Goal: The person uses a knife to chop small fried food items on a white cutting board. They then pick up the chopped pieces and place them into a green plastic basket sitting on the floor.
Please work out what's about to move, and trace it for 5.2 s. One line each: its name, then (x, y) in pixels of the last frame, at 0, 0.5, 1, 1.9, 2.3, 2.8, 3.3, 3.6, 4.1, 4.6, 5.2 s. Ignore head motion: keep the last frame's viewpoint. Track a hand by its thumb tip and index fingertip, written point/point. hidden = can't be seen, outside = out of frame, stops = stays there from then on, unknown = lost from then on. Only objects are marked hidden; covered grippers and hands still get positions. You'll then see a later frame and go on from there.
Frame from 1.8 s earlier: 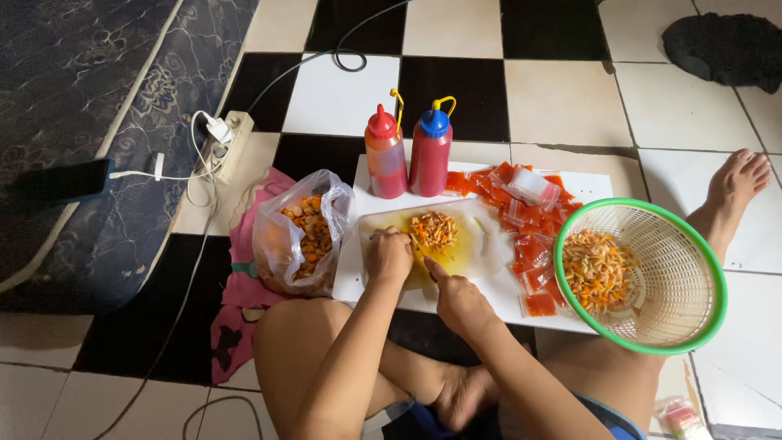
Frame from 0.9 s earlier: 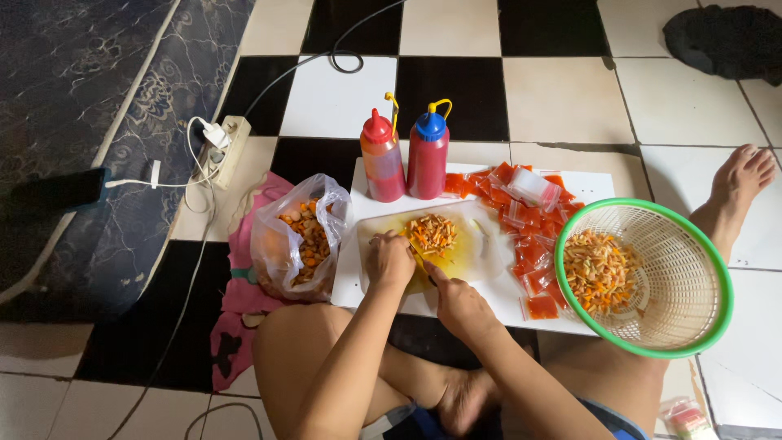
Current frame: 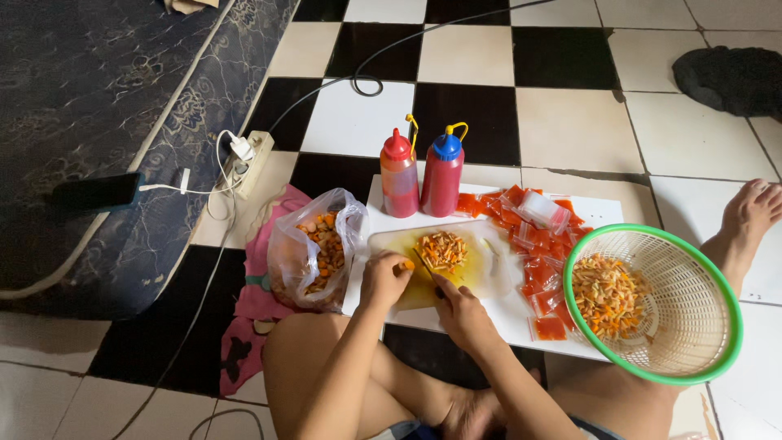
red-handled knife: (435, 281) (426, 280) (428, 285) (426, 288) (420, 282) (429, 288) (419, 281) (432, 293) (432, 293) (450, 291) (429, 287)
left hand: (410, 270)/(408, 259) (408, 263)/(409, 260) (402, 263)/(408, 262) (400, 264)/(405, 265) (402, 264)/(407, 266) (402, 265)/(407, 266) (401, 265)/(406, 267) (411, 272)/(415, 273) (410, 271)/(413, 269) stops
right hand: (443, 302)/(436, 277) (436, 301)/(426, 276) (430, 305)/(429, 278) (439, 310)/(427, 282) (430, 302)/(419, 277) (443, 310)/(430, 284) (431, 298)/(418, 274) (446, 315)/(432, 290) (444, 315)/(432, 287) (462, 312)/(449, 284) (442, 307)/(428, 278)

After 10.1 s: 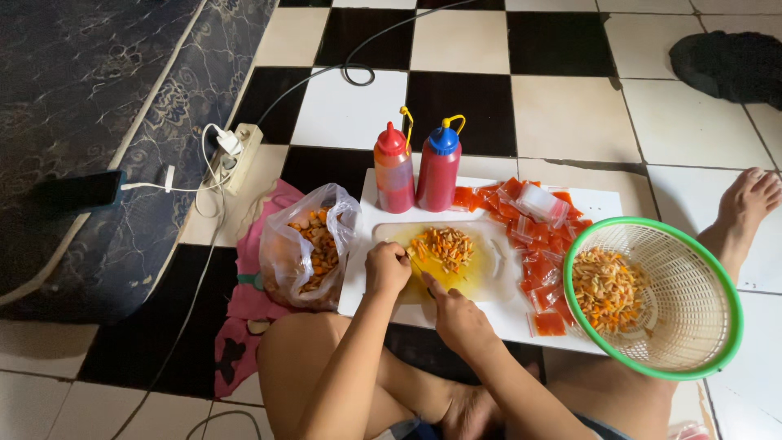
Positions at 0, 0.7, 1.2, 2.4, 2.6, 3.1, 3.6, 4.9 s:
red-handled knife: (428, 282) (445, 290) (420, 282) (420, 288) (424, 297) (490, 268) (454, 266) (670, 293)
bunch of chopped orange food: (445, 248) (445, 248) (445, 248) (445, 248) (445, 248) (443, 246) (440, 243) (626, 280)
left hand: (403, 257)/(404, 254) (397, 262)/(398, 257) (398, 260)/(401, 257) (394, 263)/(398, 259) (397, 261)/(398, 258) (422, 253)/(420, 242) (442, 250)/(440, 229) (605, 283)/(610, 270)
right hand: (442, 301)/(428, 278) (457, 311)/(444, 283) (432, 302)/(419, 277) (434, 307)/(417, 281) (447, 328)/(426, 295) (496, 286)/(488, 259) (463, 285)/(456, 257) (667, 324)/(679, 281)

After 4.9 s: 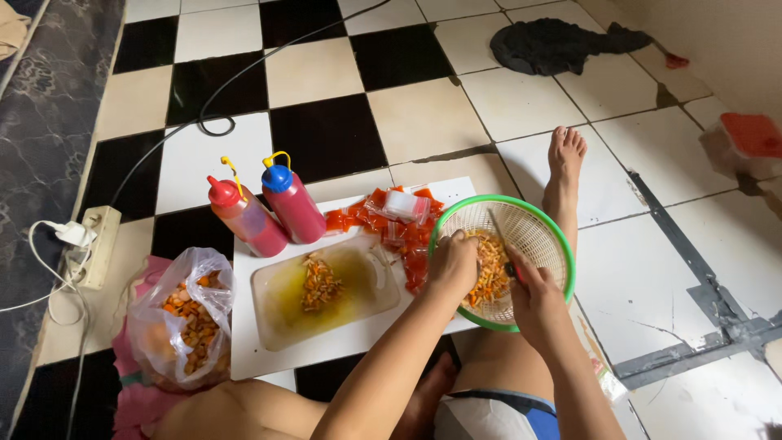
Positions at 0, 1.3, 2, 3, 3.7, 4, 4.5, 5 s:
red-handled knife: (508, 259) (350, 274) (412, 267) (473, 219) (460, 219) (512, 220) (426, 267) (346, 272)
bunch of chopped orange food: (481, 257) (462, 265) stops
left hand: (471, 263)/(472, 251) (324, 260)/(325, 255) (391, 248)/(396, 247) (421, 232)/(426, 229) (420, 252)/(415, 246) (422, 232)/(418, 231) (351, 253)/(359, 244) (321, 293)/(315, 273)
right hand: (514, 286)/(511, 247) (358, 296)/(350, 269) (410, 292)/(417, 259) (470, 240)/(473, 212) (460, 243)/(462, 211) (507, 243)/(515, 211) (425, 282)/(422, 254) (356, 288)/(349, 267)

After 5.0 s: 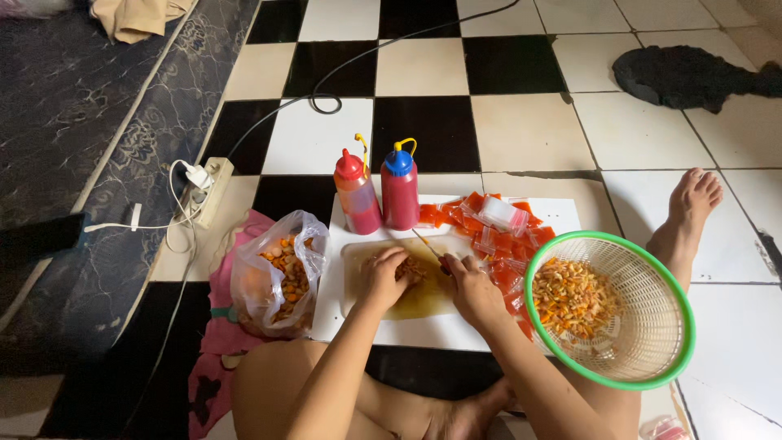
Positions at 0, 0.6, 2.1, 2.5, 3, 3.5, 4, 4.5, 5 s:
red-handled knife: (442, 260) (449, 283) (425, 288) (508, 253) (605, 275) (418, 278) (368, 268) (372, 270) (386, 269)
bunch of chopped orange food: (411, 269) (406, 275) (403, 263) (480, 212) (568, 269) hidden hidden hidden hidden
left hand: (409, 275)/(407, 254) (550, 270)/(543, 246) (409, 266)/(402, 251) (489, 221)/(482, 202) (566, 272)/(563, 270) (422, 268)/(421, 273) (378, 274)/(363, 283) (381, 284)/(367, 276) (392, 282)/(379, 269)
right hand: (451, 278)/(445, 256) (488, 300)/(489, 291) (432, 299)/(429, 280) (513, 271)/(514, 246) (615, 295)/(615, 270) (437, 289)/(430, 277) (387, 284)/(384, 275) (407, 282)/(405, 283) (543, 246)/(542, 235)

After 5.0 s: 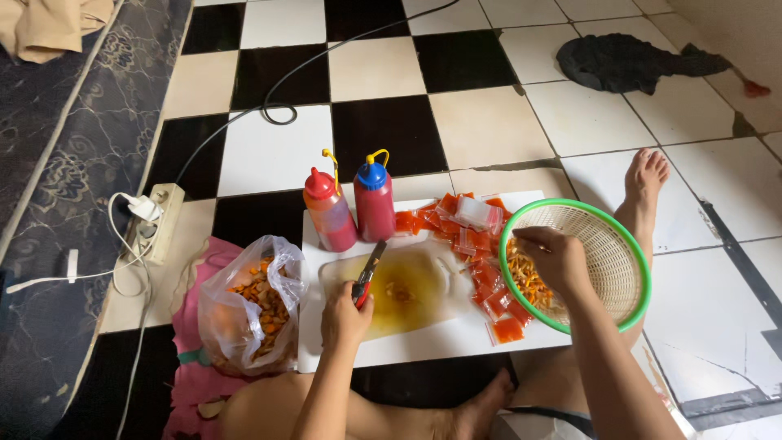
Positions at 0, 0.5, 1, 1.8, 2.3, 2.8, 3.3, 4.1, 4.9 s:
red-handled knife: (363, 286) (362, 284) (362, 284) (362, 284) (358, 285) (350, 284) (346, 293) stops
left hand: (371, 298)/(356, 286) (466, 260)/(457, 256) (458, 269)/(454, 267) (525, 268)/(540, 261) (364, 294)/(349, 284) (354, 296)/(340, 289) (366, 298)/(360, 278) (375, 296)/(376, 289) (373, 292)/(380, 281)
right hand: (518, 245)/(515, 234) (506, 253)/(500, 243) (547, 264)/(544, 255) (586, 264)/(583, 250) (422, 262)/(413, 257) (387, 255)/(385, 252) (439, 264)/(435, 262) (394, 297)/(392, 280) (408, 307)/(394, 300)

